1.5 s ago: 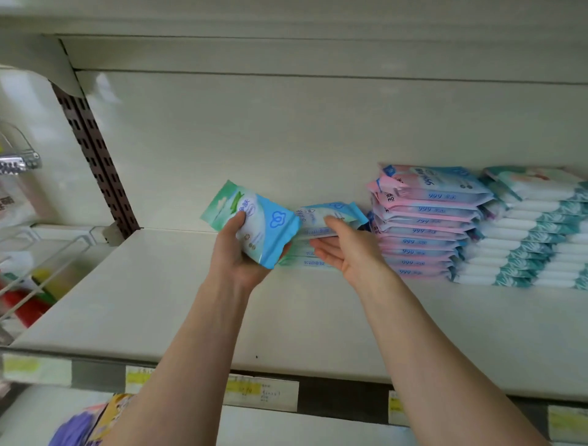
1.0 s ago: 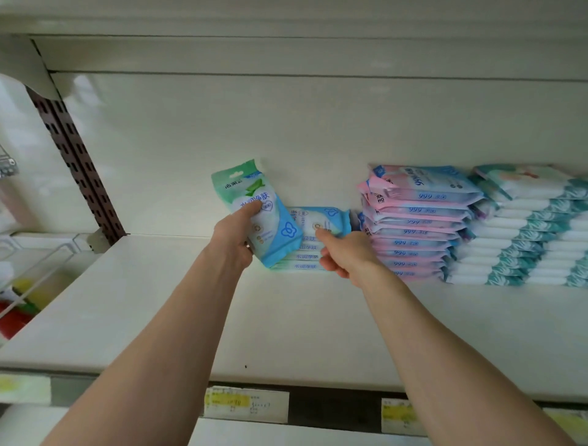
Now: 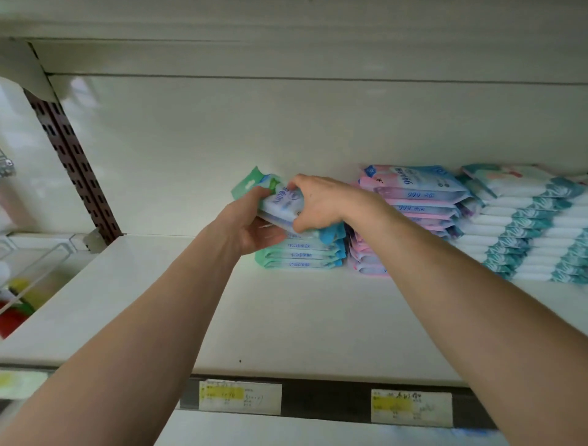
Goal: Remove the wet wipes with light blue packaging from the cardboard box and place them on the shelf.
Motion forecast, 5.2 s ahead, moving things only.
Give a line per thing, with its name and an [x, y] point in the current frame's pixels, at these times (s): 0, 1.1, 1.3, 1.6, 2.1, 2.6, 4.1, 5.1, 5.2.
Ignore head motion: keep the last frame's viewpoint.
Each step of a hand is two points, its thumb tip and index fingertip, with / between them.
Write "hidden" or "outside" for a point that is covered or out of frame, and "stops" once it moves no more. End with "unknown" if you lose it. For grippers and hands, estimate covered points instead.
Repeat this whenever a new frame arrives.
light blue and green wet wipes pack: [284, 205] [292, 211] [299, 212] [300, 211] [300, 217] [300, 217] hidden hidden hidden
left hand: [275, 196]/[282, 205] [263, 207]/[259, 199] [290, 220]/[293, 205] [287, 217]/[288, 205] [283, 254]/[276, 233] [342, 366]/[329, 330] unknown
right hand: [296, 227]/[290, 189] [327, 217]/[313, 199] [324, 211]/[309, 208] [320, 212]/[309, 210] [327, 252]/[311, 244] [392, 389]/[369, 363] unknown

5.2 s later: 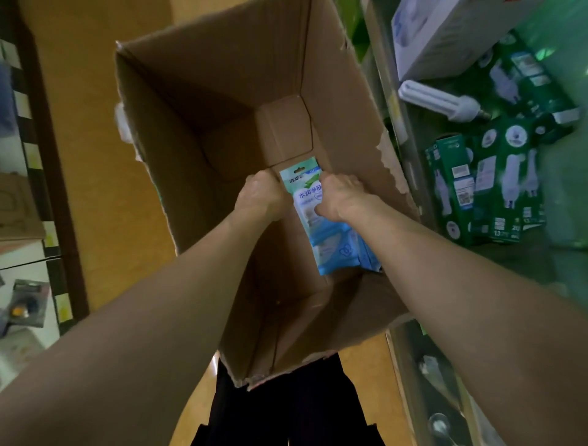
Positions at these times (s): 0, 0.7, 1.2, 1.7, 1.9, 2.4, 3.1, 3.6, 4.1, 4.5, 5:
light blue and green wet wipes pack: [310, 198] [289, 209] [263, 181] [262, 185] [262, 186] [254, 171] hidden hidden hidden hidden hidden
light blue and green wet wipes pack: [335, 252] [335, 252] [335, 252] [321, 229] [317, 230] [309, 208] hidden hidden hidden hidden hidden
left hand: [289, 191]/[284, 181] [285, 207]/[271, 202] [267, 185]/[252, 180] [265, 189]/[248, 182] [264, 191]/[248, 183] [255, 178]/[237, 170] unknown
right hand: [318, 208]/[325, 182] [303, 211]/[310, 200] [319, 195]/[309, 193] [313, 235]/[321, 184] [312, 232]/[326, 181] [311, 183]/[321, 173] unknown

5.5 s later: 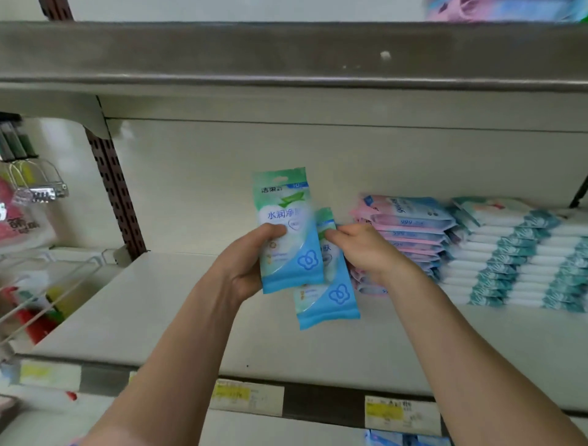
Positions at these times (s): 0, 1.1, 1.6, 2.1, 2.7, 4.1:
light blue and green wet wipes pack: [288, 230] [241, 209] [273, 191] [292, 214] [303, 212] [313, 222]
light blue and green wet wipes pack: [328, 276] [299, 229] [307, 235] stops
left hand: [287, 233]/[299, 228] [249, 208]/[251, 203] [293, 197]/[296, 194] [276, 211]/[273, 196] [285, 220]/[297, 204] [353, 279]/[355, 257]
right hand: [326, 233]/[330, 253] [305, 242]/[304, 218] [284, 219]/[301, 169] [305, 238]/[305, 212] [318, 229]/[311, 214] [384, 279]/[399, 291]

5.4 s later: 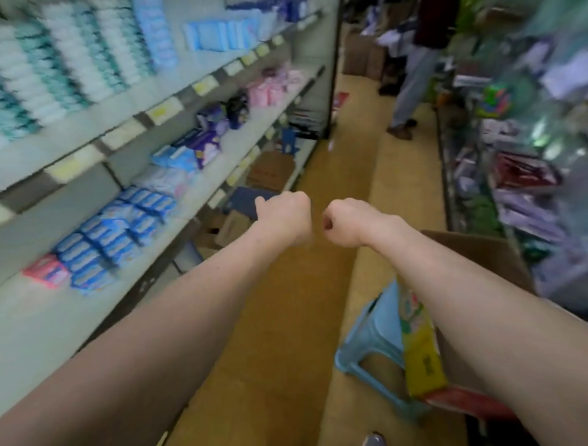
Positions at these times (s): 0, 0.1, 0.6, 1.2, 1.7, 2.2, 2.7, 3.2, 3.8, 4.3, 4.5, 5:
pair of light blue and green wet wipes packs: hidden hidden [542, 353] [508, 381] [488, 369] [484, 314] [488, 274] [377, 226] [58, 198] outside outside outside
left hand: [296, 222]/[304, 209] [345, 227]/[351, 216] [475, 271]/[478, 266] [464, 331]/[463, 321] [452, 337]/[446, 325] [482, 318]/[464, 322] [468, 273]/[459, 273] [347, 228]/[338, 230] [27, 222]/[16, 221] outside outside outside
right hand: [329, 228]/[326, 229] [373, 234]/[368, 236] [502, 279]/[496, 281] [505, 361]/[501, 360] [490, 361]/[494, 344] [487, 313]/[496, 306] [498, 272]/[498, 277] [385, 217]/[389, 220] [110, 170]/[125, 173] outside outside outside

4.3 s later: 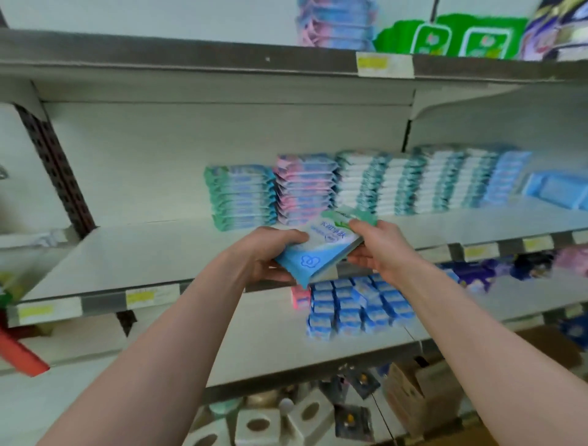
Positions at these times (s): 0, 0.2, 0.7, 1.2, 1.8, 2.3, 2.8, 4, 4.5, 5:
pair of light blue and green wet wipes packs: [323, 245] [308, 230] [259, 188] [244, 155] [238, 165] [246, 166] [239, 167] [240, 165] [240, 166] [245, 167]
left hand: [308, 241]/[303, 244] [308, 217]/[301, 226] [255, 191]/[251, 188] [216, 157]/[211, 161] [217, 159]/[209, 152] [245, 177]/[246, 155] [246, 221]/[247, 219] [243, 188]/[231, 160] [220, 158]/[249, 181] [226, 164]/[234, 183]
right hand: [348, 221]/[346, 227] [326, 204]/[325, 208] [281, 196]/[282, 195] [271, 150]/[270, 148] [259, 147]/[260, 153] [254, 174]/[253, 166] [243, 213]/[247, 221] [256, 201]/[238, 178] [269, 194]/[245, 178] [281, 195]/[254, 177]

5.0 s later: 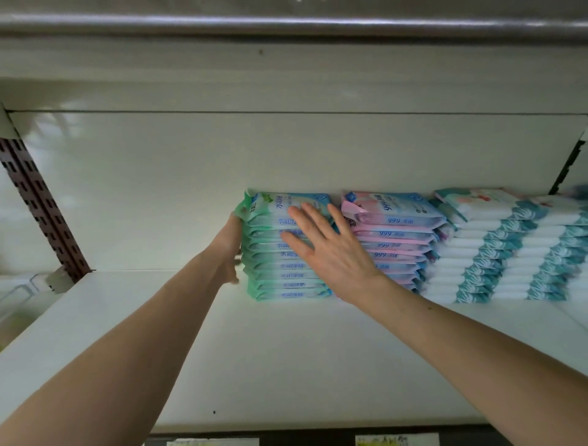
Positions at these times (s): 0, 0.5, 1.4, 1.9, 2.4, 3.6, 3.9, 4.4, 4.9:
pair of light blue and green wet wipes packs: [285, 211] [289, 208] [281, 215] [268, 214] stops
left hand: [255, 207]/[266, 233] [283, 213]/[285, 201] [326, 217]/[327, 191] [362, 221]/[366, 197] [371, 223]/[380, 197] [385, 219]/[380, 203] [374, 214]/[363, 212] [395, 214]/[389, 196] [475, 226]/[488, 180]
right hand: [337, 260]/[296, 228] [321, 245]/[300, 228] [357, 188]/[346, 191] [409, 212]/[394, 204] [441, 241]/[449, 248] [399, 259]/[386, 260] [416, 205]/[408, 199] [455, 201]/[439, 200] [536, 235]/[516, 208]

